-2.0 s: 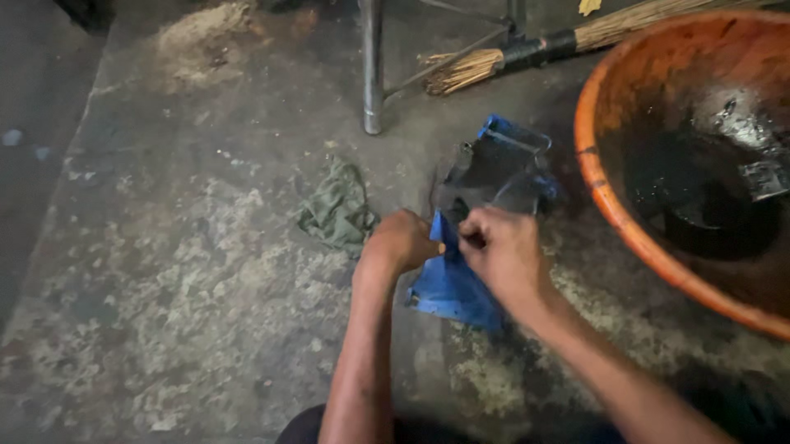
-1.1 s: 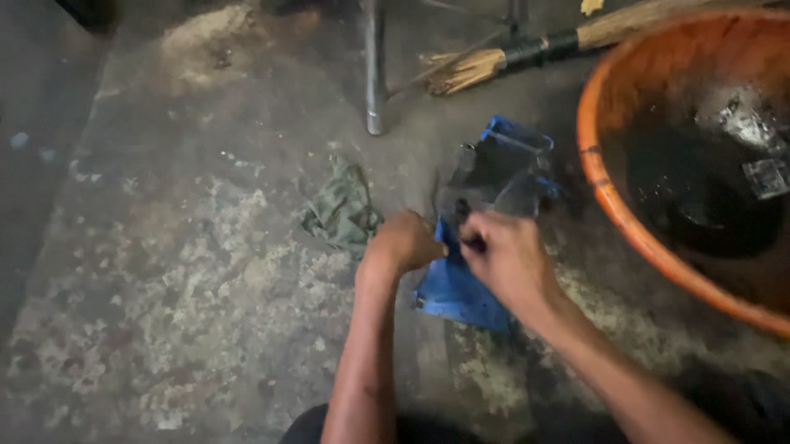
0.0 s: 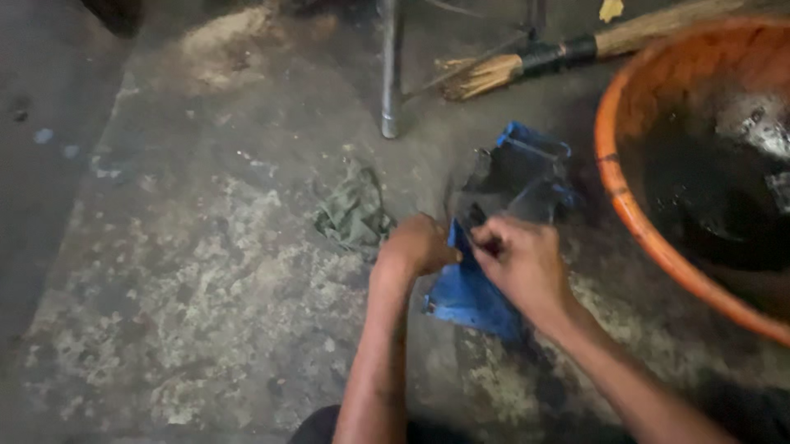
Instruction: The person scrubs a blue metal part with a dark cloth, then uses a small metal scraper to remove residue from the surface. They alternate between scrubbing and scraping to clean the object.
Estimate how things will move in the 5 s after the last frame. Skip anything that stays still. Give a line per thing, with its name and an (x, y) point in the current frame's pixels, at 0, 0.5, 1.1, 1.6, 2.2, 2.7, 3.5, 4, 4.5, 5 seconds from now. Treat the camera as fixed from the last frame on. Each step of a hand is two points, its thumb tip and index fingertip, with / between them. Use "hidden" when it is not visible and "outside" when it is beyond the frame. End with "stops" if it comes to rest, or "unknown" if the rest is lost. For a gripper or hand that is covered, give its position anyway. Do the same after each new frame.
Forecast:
small flat metal scraper: (484, 241) (492, 203) (480, 214) (481, 214) (482, 213) (478, 214) (471, 211) (473, 212) (471, 214) (492, 199)
right hand: (476, 249)/(480, 237) (487, 208)/(491, 197) (478, 222)/(484, 206) (477, 224)/(484, 211) (478, 221)/(482, 209) (471, 221)/(477, 208) (466, 221)/(473, 205) (467, 219)/(473, 204) (466, 221)/(470, 209) (488, 209)/(500, 192)

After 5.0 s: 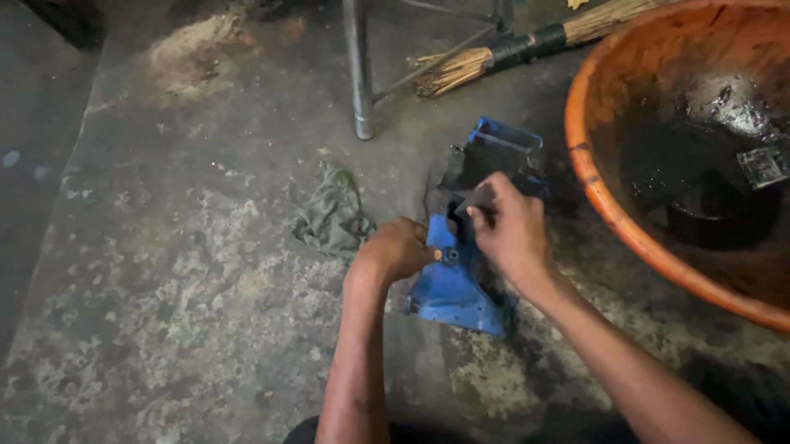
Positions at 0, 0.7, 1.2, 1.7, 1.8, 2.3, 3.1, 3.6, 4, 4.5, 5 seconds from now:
blue metal part: (463, 237) (472, 252) stops
small flat metal scraper: (474, 200) (484, 207) (480, 216) (482, 205) (483, 214) (484, 212) (477, 205) stops
left hand: (436, 257)/(426, 247) (449, 261)/(434, 253) (445, 258)/(428, 251) (446, 263)/(423, 254) (446, 260)/(425, 252) (448, 263)/(424, 258) (450, 263)/(428, 255) (448, 264)/(428, 252) (448, 264)/(427, 256) (449, 265)/(425, 256) (447, 263)/(423, 265)
right hand: (471, 209)/(482, 192) (473, 217)/(475, 210) (466, 226)/(468, 217) (467, 216)/(468, 207) (467, 226)/(467, 217) (471, 224)/(475, 210) (466, 222)/(489, 198) (466, 217)/(492, 203) (462, 220)/(487, 206) (464, 216)/(487, 202) (461, 217)/(479, 201)

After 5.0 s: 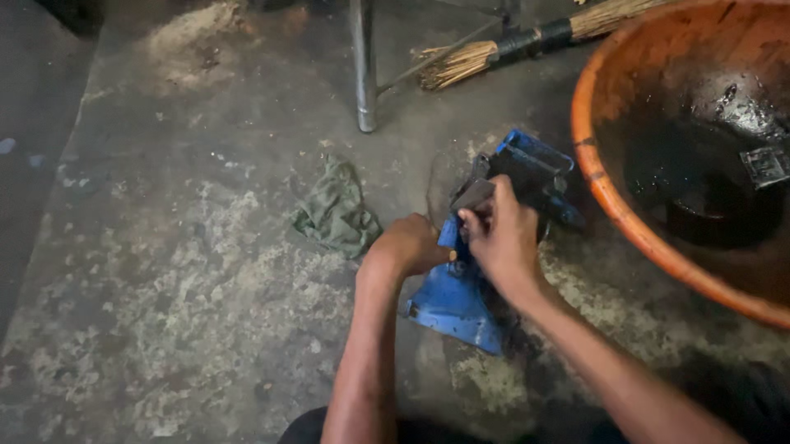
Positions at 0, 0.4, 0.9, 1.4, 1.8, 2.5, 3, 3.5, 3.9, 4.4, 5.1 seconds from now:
small flat metal scraper: (475, 196) (472, 206) (471, 209) (473, 194) (474, 204) (473, 204) (474, 203) (475, 195) (511, 200) (481, 222) (468, 231)
left hand: (448, 258)/(424, 259) (450, 256)/(429, 249) (451, 260)/(430, 247) (449, 258)/(427, 246) (452, 258)/(430, 251) (451, 260)/(430, 252) (452, 260)/(431, 250) (451, 259)/(425, 254) (453, 261)/(432, 249) (455, 272)/(433, 258) (449, 270)/(430, 259)
right hand: (463, 211)/(482, 196) (461, 221)/(479, 200) (458, 222)/(478, 201) (459, 209)/(481, 188) (468, 224)/(485, 198) (462, 224)/(480, 206) (460, 221)/(479, 206) (461, 216)/(484, 203) (499, 206)/(497, 203) (474, 228)/(484, 225) (467, 234)/(471, 223)

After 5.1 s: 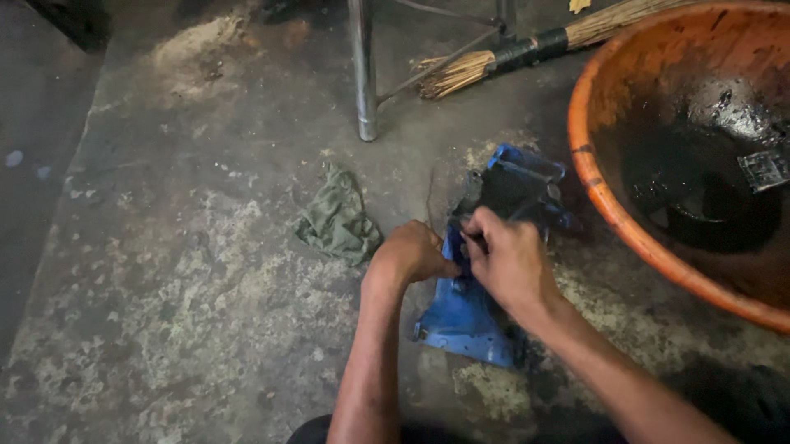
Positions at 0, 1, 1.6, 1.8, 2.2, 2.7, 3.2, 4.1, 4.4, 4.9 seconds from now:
small flat metal scraper: (470, 237) (463, 259) (471, 258) (471, 242) (510, 222) (482, 246) (476, 242) (486, 229) (482, 227) (522, 219)
left hand: (452, 276)/(433, 264) (447, 270)/(430, 258) (453, 272)/(432, 258) (452, 272)/(434, 261) (464, 280)/(439, 264) (461, 279)/(439, 267) (459, 284)/(437, 268) (540, 288)/(508, 261) (539, 265)/(517, 251) (488, 258)/(479, 257)
right hand: (469, 240)/(472, 229) (470, 268)/(463, 250) (469, 260)/(469, 245) (467, 244)/(468, 233) (510, 221)/(523, 217) (476, 254)/(475, 241) (467, 245)/(473, 233) (484, 236)/(492, 225) (476, 235)/(484, 226) (504, 224)/(511, 213)

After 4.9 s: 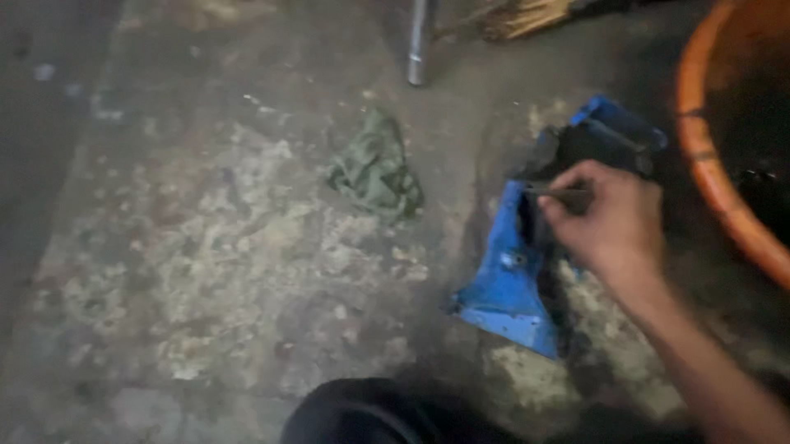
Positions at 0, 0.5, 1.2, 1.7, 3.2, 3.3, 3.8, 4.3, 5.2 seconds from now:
blue metal part: (526, 232) (505, 239) (506, 247) (511, 246) (506, 245) stops
small flat metal scraper: (557, 194) (530, 191) (519, 212) (515, 216) (511, 209) (510, 222) (504, 211) (499, 233) (511, 230)
left hand: (518, 239)/(506, 236) (461, 222)/(444, 216) (455, 217)/(446, 218) (457, 215)/(451, 213) (452, 225)/(447, 216) (455, 226)/(448, 217) (452, 225)/(445, 217) (463, 241)/(449, 219) (461, 233)/(444, 213)
right hand: (534, 198)/(545, 185) (521, 199)/(524, 180) (500, 210)/(509, 196) (498, 213)/(501, 201) (506, 223)/(502, 206) (507, 224)/(501, 209) (505, 225)/(498, 208) (502, 233)/(495, 217) (502, 226)/(500, 213)

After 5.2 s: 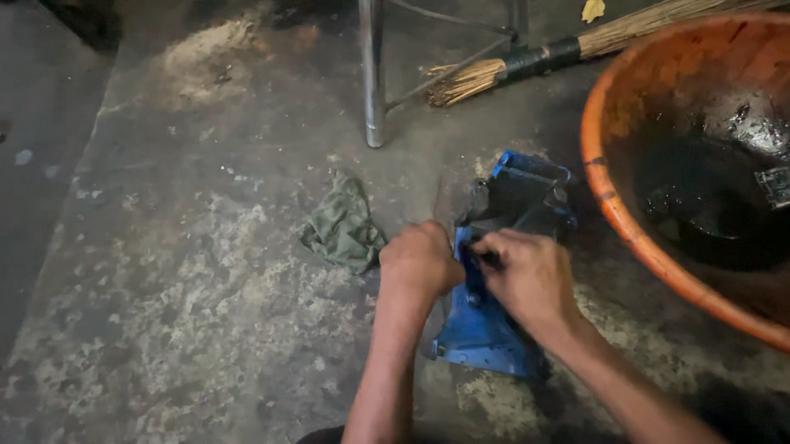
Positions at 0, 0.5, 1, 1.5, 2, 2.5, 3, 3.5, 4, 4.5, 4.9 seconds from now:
small flat metal scraper: (485, 257) (504, 224) (497, 218) (492, 222) (483, 245) (500, 227) (497, 207) (472, 257) (461, 217) (477, 225) (505, 213)
dark green rag: (342, 224) (342, 224) (342, 224) (342, 224) (342, 224) (343, 214) (402, 207) (458, 207) (377, 198) (462, 237) (433, 223)
left hand: (446, 263)/(432, 247) (452, 257)/(432, 244) (444, 253)/(434, 243) (448, 253)/(431, 243) (438, 250)/(431, 246) (380, 245)/(349, 214) (400, 187)/(392, 187) (396, 161)/(435, 196) (310, 170)/(362, 176) (452, 165)/(453, 192) (404, 172)/(400, 207)
right hand: (478, 254)/(475, 243) (499, 233)/(503, 218) (496, 226)/(498, 213) (492, 233)/(497, 213) (485, 249)/(490, 234) (502, 231)/(497, 221) (504, 214)/(505, 209) (462, 263)/(475, 262) (473, 241)/(480, 252) (491, 236)/(495, 236) (510, 211)/(516, 206)

